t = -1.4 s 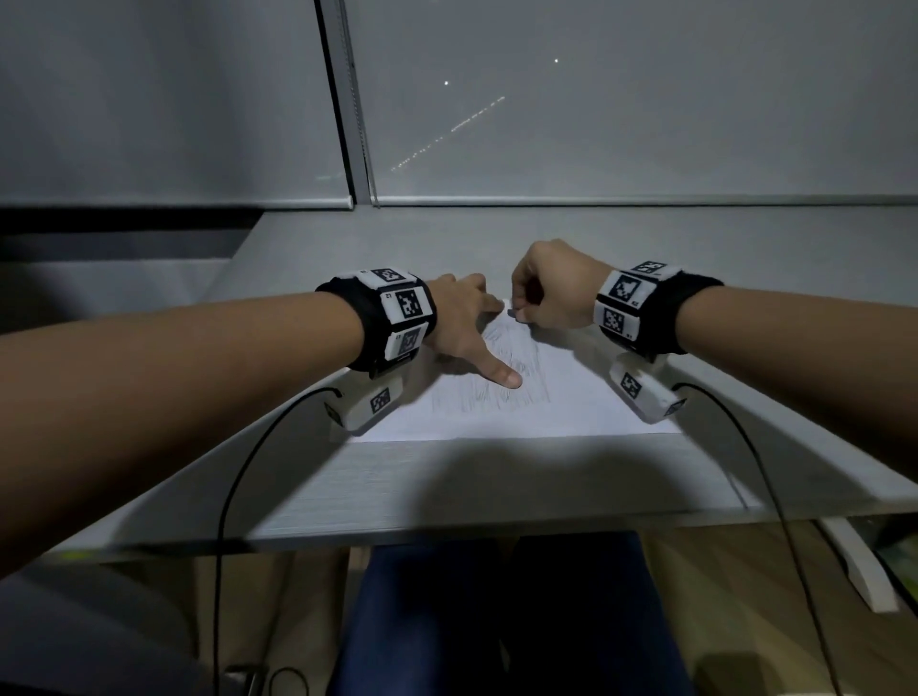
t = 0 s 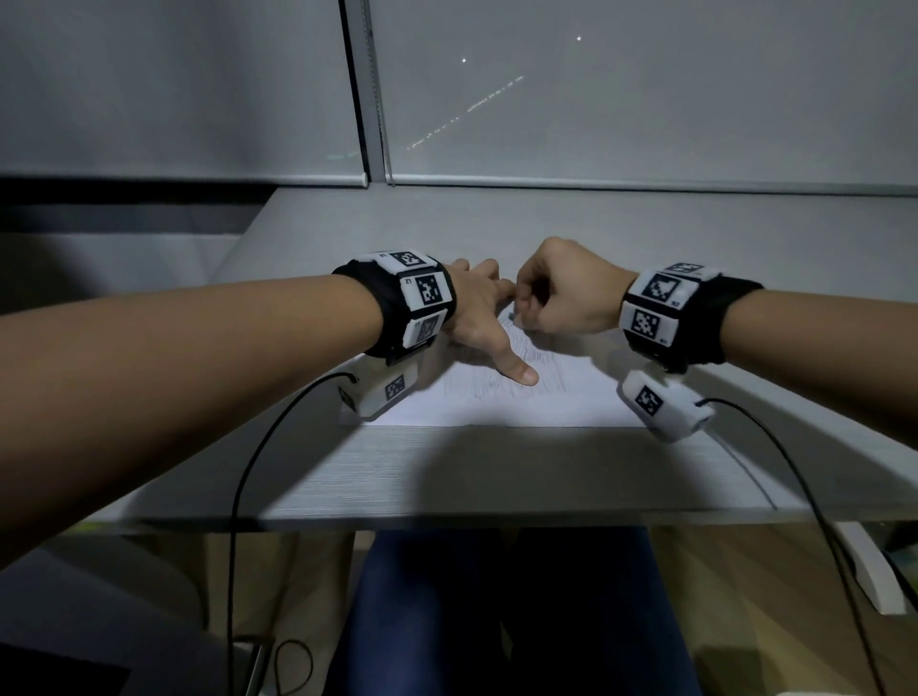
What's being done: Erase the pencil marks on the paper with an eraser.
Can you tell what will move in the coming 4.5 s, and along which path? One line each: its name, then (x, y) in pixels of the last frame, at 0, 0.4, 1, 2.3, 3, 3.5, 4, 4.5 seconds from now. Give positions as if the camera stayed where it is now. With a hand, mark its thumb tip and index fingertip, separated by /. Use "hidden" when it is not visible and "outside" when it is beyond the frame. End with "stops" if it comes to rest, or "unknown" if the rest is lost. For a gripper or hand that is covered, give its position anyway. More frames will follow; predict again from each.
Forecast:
small dark eraser: (514, 317) (523, 315) (536, 304) (570, 261) (541, 321) (542, 325) (537, 317) (530, 308)
left hand: (535, 379)/(514, 305) (536, 380)/(528, 302) (538, 386)/(534, 290) (532, 375)/(540, 292) (546, 388)/(545, 299) (546, 389)/(542, 296) (546, 388)/(540, 300) (548, 386)/(535, 300)
right hand: (528, 311)/(529, 320) (535, 312)/(539, 318) (538, 302)/(550, 305) (586, 264)/(584, 265) (553, 321)/(553, 323) (554, 324)/(557, 326) (544, 316)/(550, 319) (539, 306)/(543, 312)

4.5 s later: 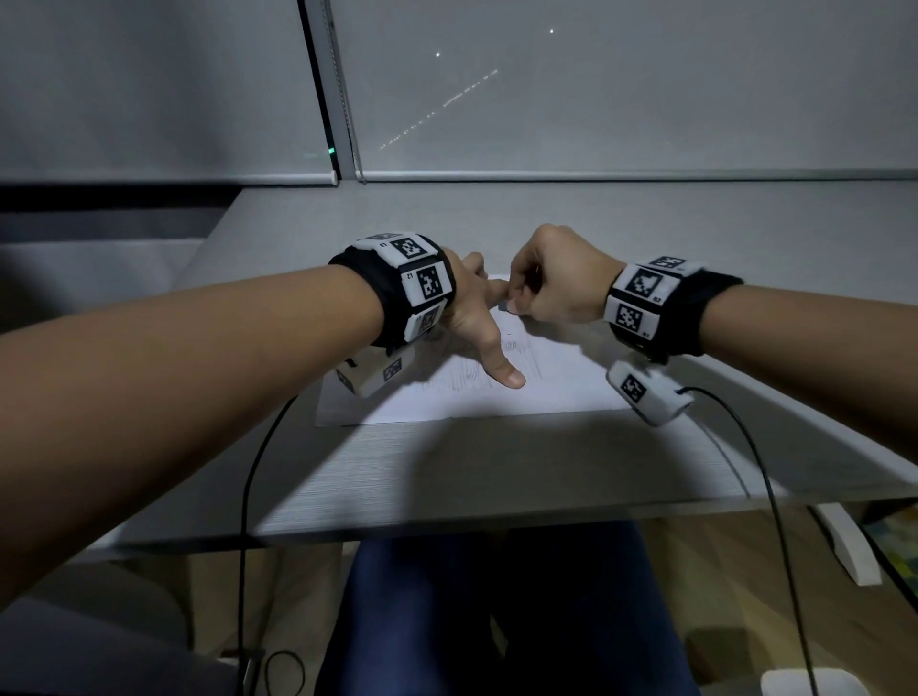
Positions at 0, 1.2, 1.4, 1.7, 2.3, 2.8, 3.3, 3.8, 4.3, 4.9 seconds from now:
white paper sheet with pencil marks: (499, 343) (499, 343) (499, 343) (499, 343) (499, 343) (499, 343) (501, 337) (442, 368) (462, 364) (462, 364)
small dark eraser: (505, 304) (506, 342) (507, 342) (509, 323) (520, 355) (523, 351) (538, 354) (517, 303) stops
left hand: (525, 382)/(511, 295) (527, 382)/(517, 298) (524, 380)/(520, 297) (523, 380)/(516, 291) (526, 376)/(510, 278) (526, 380)/(511, 274) (532, 388)/(505, 283) (486, 356)/(476, 283) (503, 381)/(511, 296) (499, 382)/(516, 304)
right hand: (514, 301)/(518, 307) (511, 336)/(517, 338) (512, 335)/(519, 337) (512, 325)/(524, 326) (527, 355)/(538, 355) (535, 351)/(541, 349) (549, 345)/(550, 348) (527, 303)/(533, 299) (523, 300)/(527, 305) (529, 307)/(531, 313)

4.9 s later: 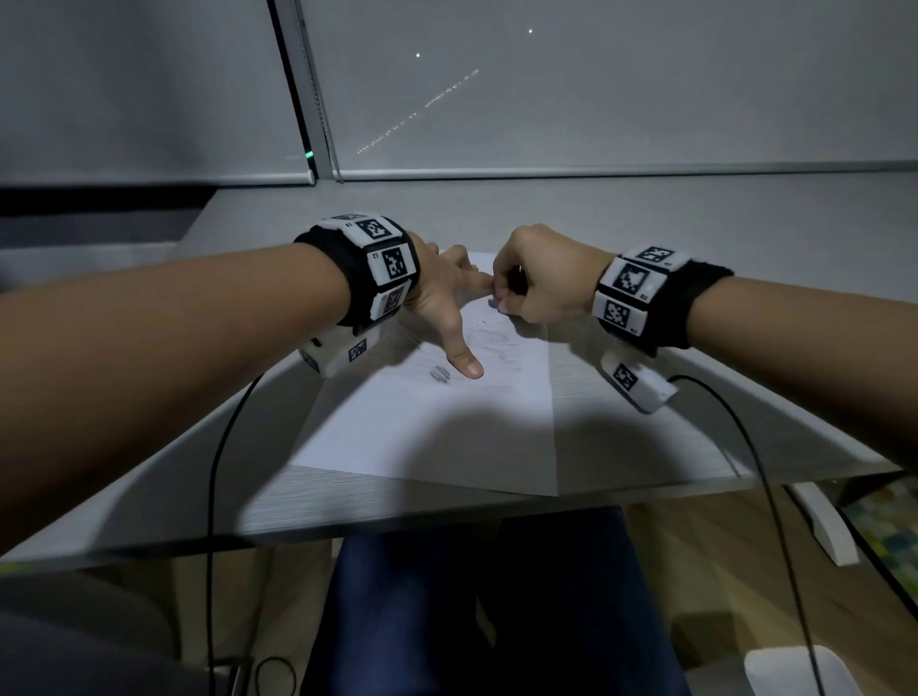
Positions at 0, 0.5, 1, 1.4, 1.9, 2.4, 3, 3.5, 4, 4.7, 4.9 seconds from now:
white paper sheet with pencil marks: (442, 359) (442, 359) (442, 359) (442, 359) (442, 359) (444, 359) (492, 344) stops
small dark eraser: (495, 303) (495, 323) (504, 334) (508, 339) (509, 343) (498, 305) (502, 300) (485, 334) (479, 321) (477, 312) (470, 308)
left hand: (478, 376)/(494, 299) (493, 389)/(501, 301) (482, 387)/(507, 303) (482, 383)/(508, 301) (482, 380)/(510, 296) (477, 377)/(507, 291) (487, 372)/(476, 290) (485, 379)/(492, 310) (484, 380)/(489, 315) (482, 378)/(477, 295) (482, 378)/(473, 299)
right hand: (507, 301)/(509, 307) (510, 316)/(512, 321) (518, 328)/(522, 330) (521, 329)/(525, 330) (524, 331)/(529, 334) (521, 300)/(515, 308) (507, 301)/(517, 303) (497, 328)/(496, 331) (491, 315)/(500, 325) (488, 302)/(492, 315) (485, 301)/(489, 312)

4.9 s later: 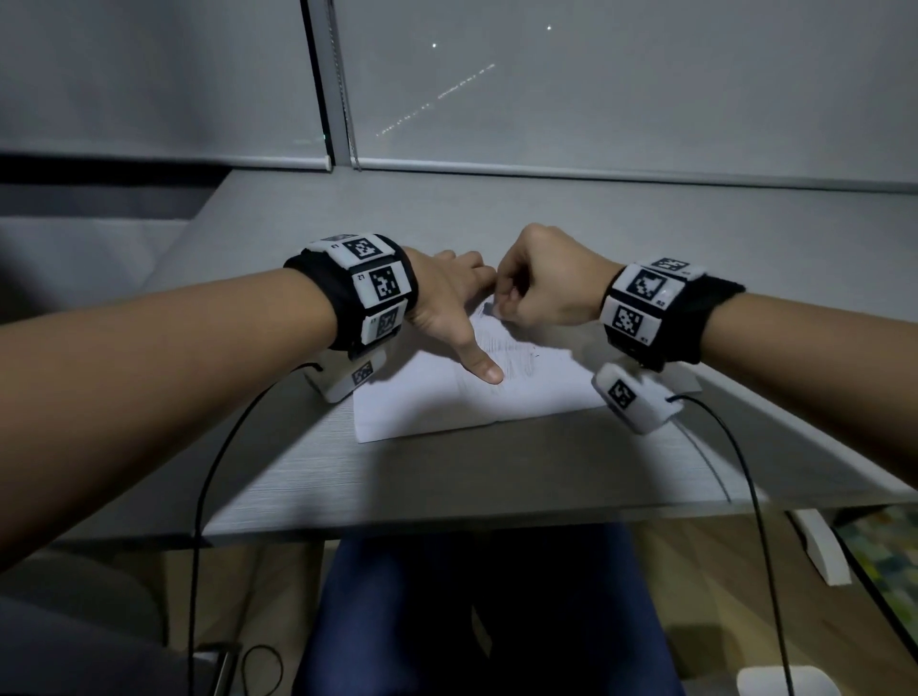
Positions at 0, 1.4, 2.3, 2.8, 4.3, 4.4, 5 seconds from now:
small dark eraser: (489, 309) (499, 294) (515, 328) (522, 353) (467, 310) (457, 322) (469, 303)
left hand: (499, 382)/(490, 299) (498, 380)/(492, 288) (501, 384)/(524, 304) (506, 386)/(528, 299) (488, 372)/(473, 293) (487, 372)/(469, 296) (487, 370)/(469, 286)
right hand: (505, 303)/(509, 314) (505, 292)/(517, 301) (526, 324)/(531, 331) (533, 348)/(536, 350) (481, 304)/(486, 316) (475, 318)/(482, 325) (484, 300)/(488, 308)

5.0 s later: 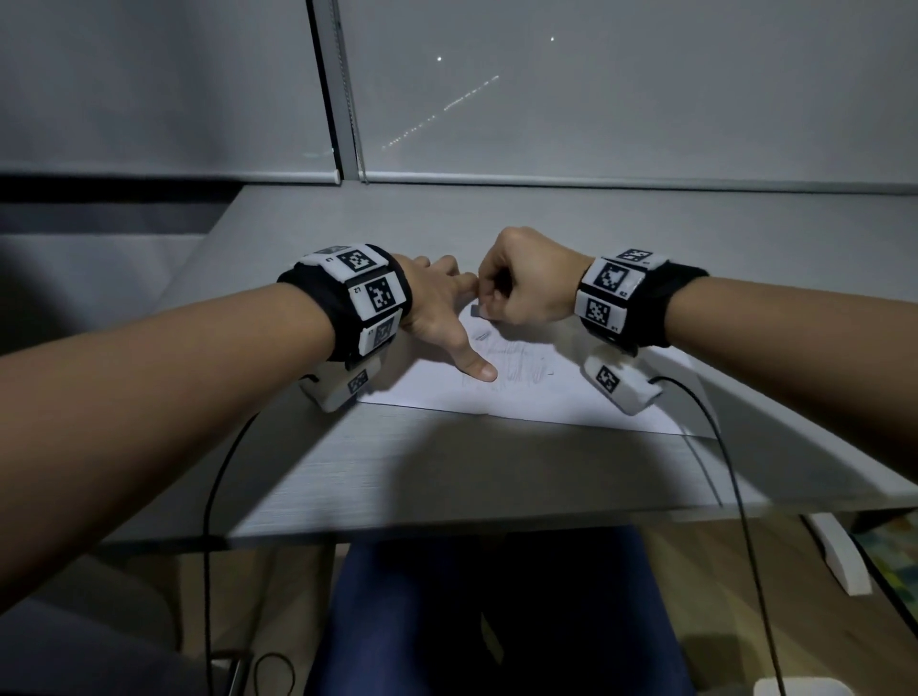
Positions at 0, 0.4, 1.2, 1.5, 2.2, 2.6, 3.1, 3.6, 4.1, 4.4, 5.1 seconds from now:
white paper sheet with pencil marks: (528, 350) (528, 350) (528, 350) (528, 350) (528, 350) (528, 350) (528, 350) (528, 350) (537, 358) (548, 342) (536, 341)
small dark eraser: (475, 310) (477, 316) (487, 313) (487, 326) (472, 345) (470, 341) (483, 318) (477, 328) (502, 308) (549, 310) (503, 316)
left hand: (493, 376)/(474, 294) (494, 378)/(478, 286) (492, 376)/(475, 284) (492, 377)/(474, 286) (493, 377)/(470, 304) (493, 378)/(470, 307) (493, 376)/(473, 292) (493, 377)/(474, 295) (468, 373)/(470, 289) (480, 325)/(492, 285) (519, 365)/(488, 289)
right hand: (489, 308)/(493, 315) (491, 313)/(496, 322) (500, 309)/(511, 320) (503, 319)/(514, 330) (486, 338)/(489, 347) (489, 333)/(490, 344) (494, 313)/(502, 323) (491, 322)/(496, 331) (510, 304)/(516, 309) (556, 306)/(565, 311) (510, 312)/(515, 314)

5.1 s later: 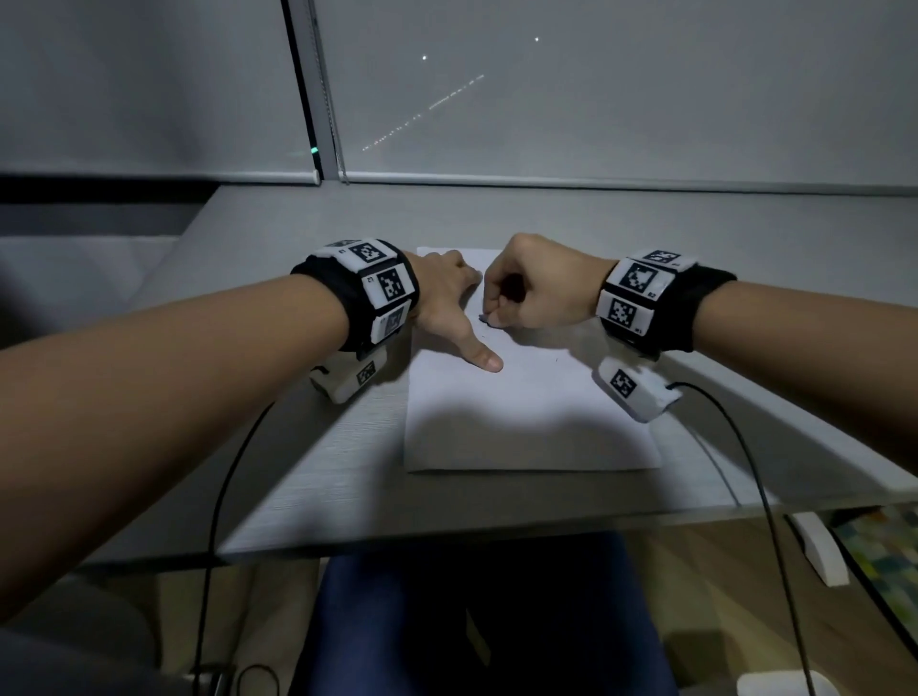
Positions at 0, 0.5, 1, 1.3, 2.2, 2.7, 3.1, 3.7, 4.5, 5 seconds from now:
white paper sheet with pencil marks: (519, 343) (519, 343) (519, 343) (519, 343) (519, 343) (485, 344) stops
small dark eraser: (485, 319) (481, 321) (480, 317) (483, 325) (500, 324) (528, 292) (517, 301) (507, 310) (521, 309) (521, 336)
left hand: (502, 369)/(470, 291) (497, 366)/(479, 285) (501, 371)/(473, 288) (505, 374)/(490, 296) (513, 379)/(499, 289) (480, 356)/(474, 268) (545, 376)/(516, 299) (532, 370)/(511, 299) (533, 375)/(521, 299) (541, 382)/(527, 305)
right hand: (493, 315)/(497, 317) (490, 318)/(496, 320) (492, 315)/(498, 317) (493, 324)/(498, 323) (510, 321)/(515, 322) (536, 292)/(541, 293) (534, 297)/(529, 300) (525, 305)/(522, 313) (534, 306)/(536, 313) (535, 329)/(536, 333)

